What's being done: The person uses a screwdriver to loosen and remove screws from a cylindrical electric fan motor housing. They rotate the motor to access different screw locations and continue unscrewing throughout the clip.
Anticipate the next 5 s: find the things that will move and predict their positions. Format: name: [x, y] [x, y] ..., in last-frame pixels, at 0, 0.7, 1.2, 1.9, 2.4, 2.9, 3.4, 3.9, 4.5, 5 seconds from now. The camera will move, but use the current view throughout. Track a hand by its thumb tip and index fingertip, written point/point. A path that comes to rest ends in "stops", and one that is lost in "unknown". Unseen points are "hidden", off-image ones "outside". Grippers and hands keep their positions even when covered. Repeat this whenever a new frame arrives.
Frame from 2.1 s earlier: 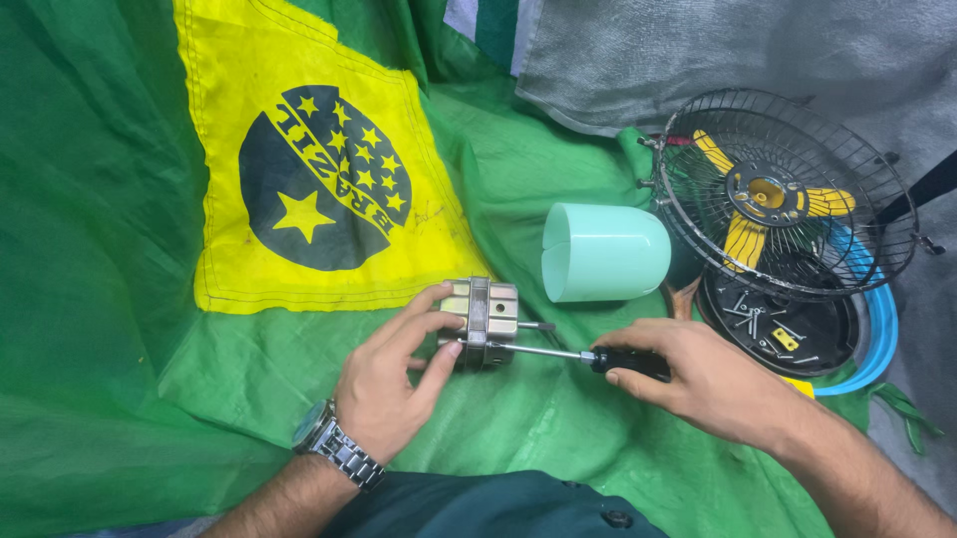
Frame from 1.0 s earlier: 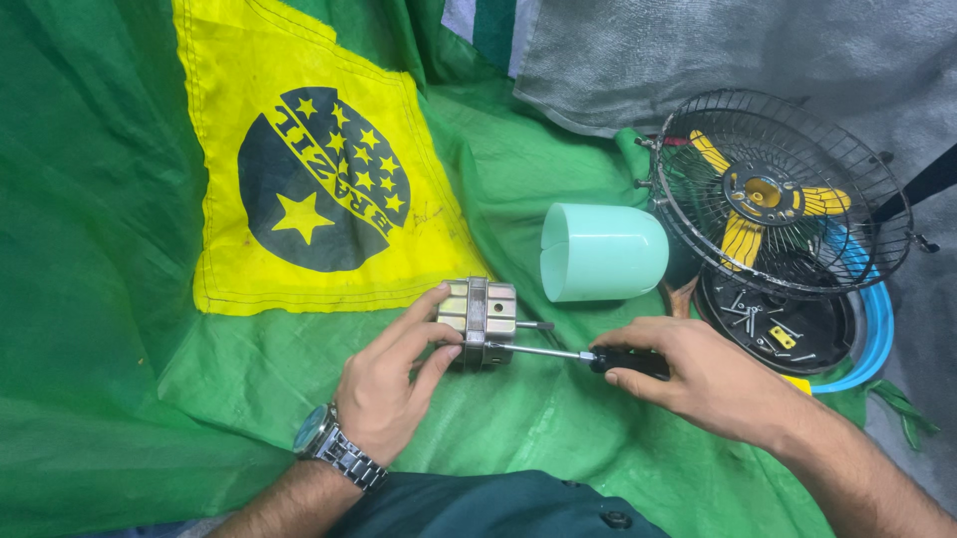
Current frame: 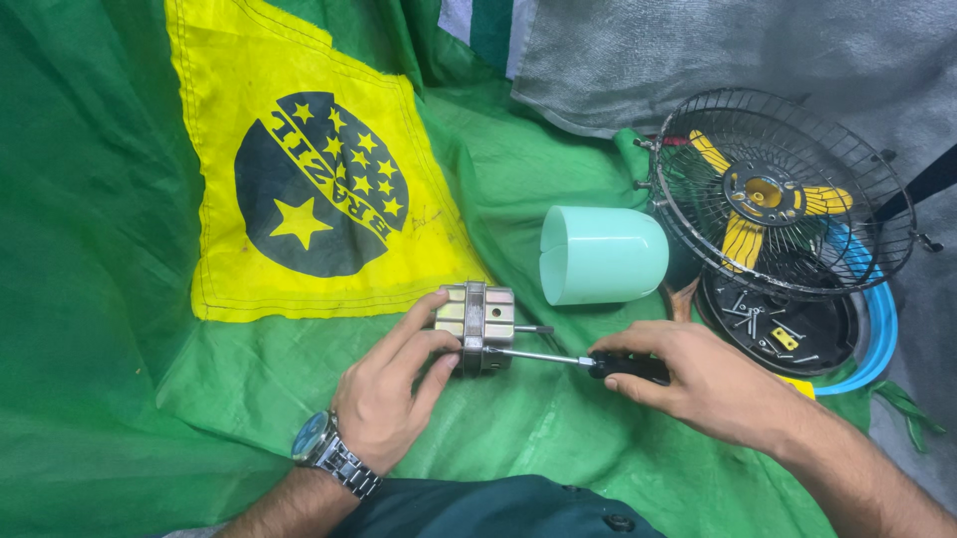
black-handled screwdriver: [597, 363] [595, 364] [595, 365] [596, 367] [597, 365] [596, 364] [596, 367] [598, 370] [605, 376] [606, 390]
left hand: [451, 361]/[448, 345] [450, 362]/[447, 346] [449, 363]/[446, 349] [450, 363]/[445, 346] [449, 362]/[446, 347] [451, 361]/[445, 346] [449, 364]/[444, 346] [452, 365]/[444, 347] [446, 357]/[447, 339] [436, 344]/[428, 332]
right hand: [604, 387]/[591, 346] [604, 388]/[590, 344] [603, 389]/[589, 344] [606, 391]/[590, 348] [607, 391]/[592, 348] [605, 388]/[588, 347] [608, 395]/[606, 355] [607, 396]/[608, 365] [610, 398]/[606, 361] [611, 411]/[614, 382]

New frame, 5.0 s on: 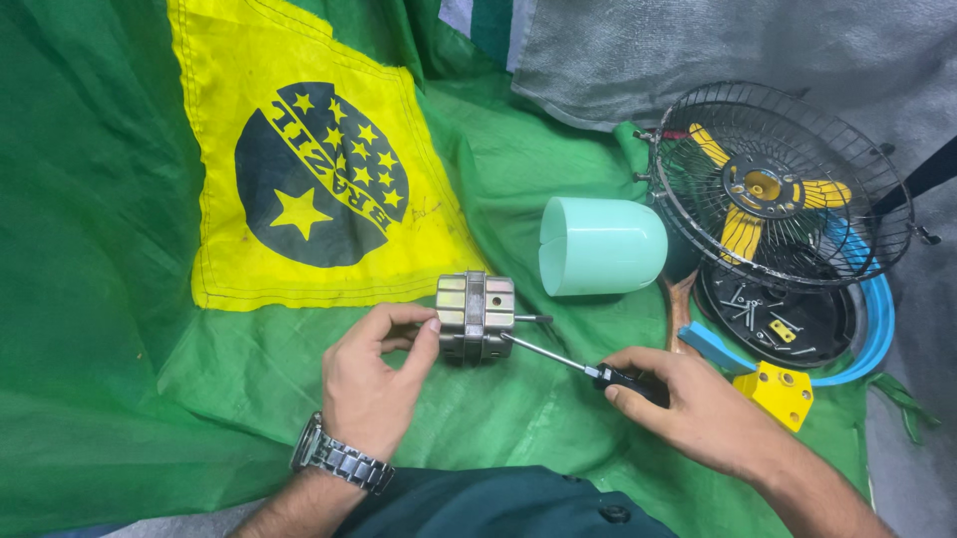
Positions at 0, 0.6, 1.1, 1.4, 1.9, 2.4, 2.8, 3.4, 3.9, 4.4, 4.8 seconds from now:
cylindrical metal fan motor: [476, 315] [478, 311] [474, 305] [475, 301] [463, 295] [455, 299] [454, 293] [458, 299] stops
black-handled screwdriver: [601, 377] [533, 341] [534, 334] [534, 329] [529, 324] [527, 329] [521, 316] [529, 316] [547, 317] [549, 327] [639, 347]
long silver screw: hidden hidden hidden hidden hidden hidden hidden [487, 324] [500, 323] [502, 347] [593, 366]
left hand: [434, 328]/[426, 316] [449, 355]/[446, 339] [455, 347]/[453, 336] [452, 345]/[457, 333] [439, 346]/[452, 327] [437, 342]/[444, 333] [441, 337]/[449, 328] [449, 347]/[456, 335] [447, 348]/[457, 330] [492, 338]/[493, 328] [586, 344]/[585, 334]
right hand: [605, 397]/[609, 369] [507, 364]/[500, 357] [500, 338]/[498, 346] [496, 325]/[496, 342] [494, 320]/[492, 331] [488, 326]/[492, 331] [485, 320]/[485, 325] [491, 315]/[494, 325] [511, 318]/[519, 324] [517, 332]/[505, 329] [607, 346]/[592, 352]

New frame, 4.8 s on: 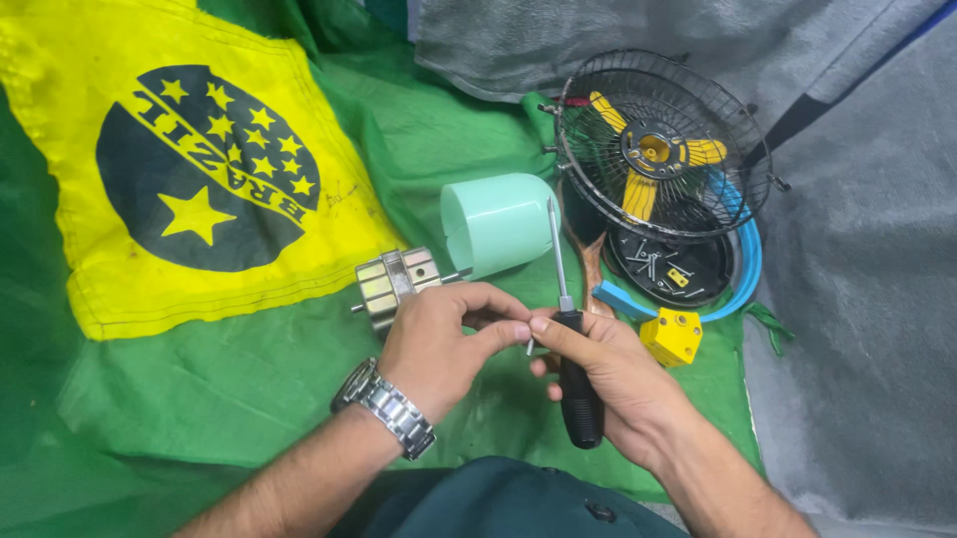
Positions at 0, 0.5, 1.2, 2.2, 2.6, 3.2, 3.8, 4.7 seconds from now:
cylindrical metal fan motor: [398, 287] [398, 287] [398, 287] [398, 287] [394, 297] [390, 308] [400, 324] [423, 332]
black-handled screwdriver: [568, 318] [665, 312] [706, 277] [576, 319] [474, 297] [481, 286] [492, 304] [532, 367]
long silver screw: [531, 344] [627, 316] [669, 261] hidden hidden hidden hidden hidden
left hand: [523, 326]/[521, 315] [613, 328]/[609, 311] [609, 352]/[614, 330] [420, 362]/[432, 359] [365, 322]/[329, 311] [382, 321]/[340, 279] [391, 371]/[360, 284] [414, 351]/[408, 310]
right hand: [541, 323]/[527, 329] [643, 299]/[627, 307] [682, 255]/[680, 262] [551, 310]/[546, 308] [445, 304]/[440, 286] [452, 294]/[452, 274] [458, 327]/[449, 300] [530, 398]/[535, 370]

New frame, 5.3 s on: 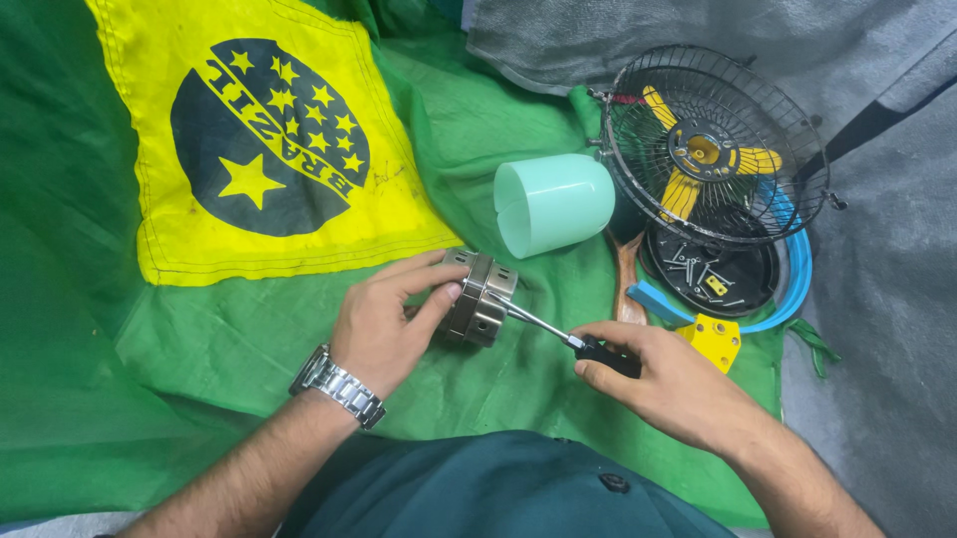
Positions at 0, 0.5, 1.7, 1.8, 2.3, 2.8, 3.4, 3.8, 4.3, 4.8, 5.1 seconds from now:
left hand: [450, 290]/[457, 267] [450, 286]/[452, 272] [447, 297]/[449, 284] [445, 300]/[447, 284] [446, 298]/[447, 285] [451, 300]/[450, 286] [450, 297]/[450, 285] [455, 304]/[455, 284] [448, 297]/[454, 284] [450, 300]/[452, 283] [459, 308]/[457, 289]
right hand: [572, 371]/[575, 336] [574, 373]/[571, 345] [581, 350]/[578, 348] [574, 356]/[579, 354] [573, 363]/[589, 337] [574, 353]/[581, 337] [568, 366]/[583, 336] [585, 363]/[577, 333] [581, 357]/[581, 319] [589, 369]/[583, 355] [593, 353]/[591, 360]

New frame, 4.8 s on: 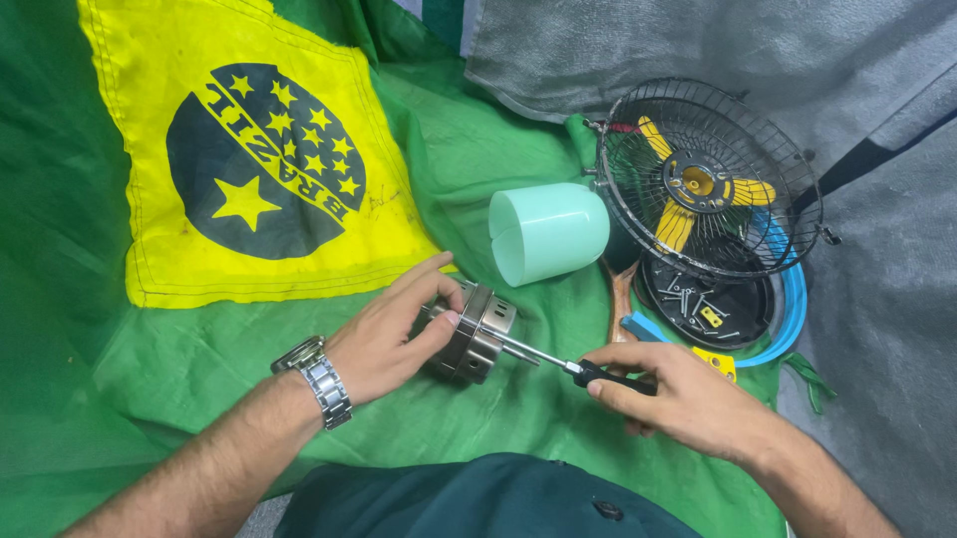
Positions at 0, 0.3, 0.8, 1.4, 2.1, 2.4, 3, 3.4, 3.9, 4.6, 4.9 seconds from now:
black-handled screwdriver: [583, 372] [592, 367] [586, 346] [584, 343] [585, 350] [584, 346] [584, 346] [584, 347] [586, 344] stops
right hand: [590, 391]/[584, 376] [595, 376]/[592, 382] [588, 367]/[590, 341] [580, 364]/[596, 338] [574, 380]/[580, 337] [589, 373]/[577, 332] [590, 368]/[578, 332] [578, 375]/[577, 335] [586, 369]/[579, 331] [578, 370]/[582, 334] [589, 363]/[581, 320]

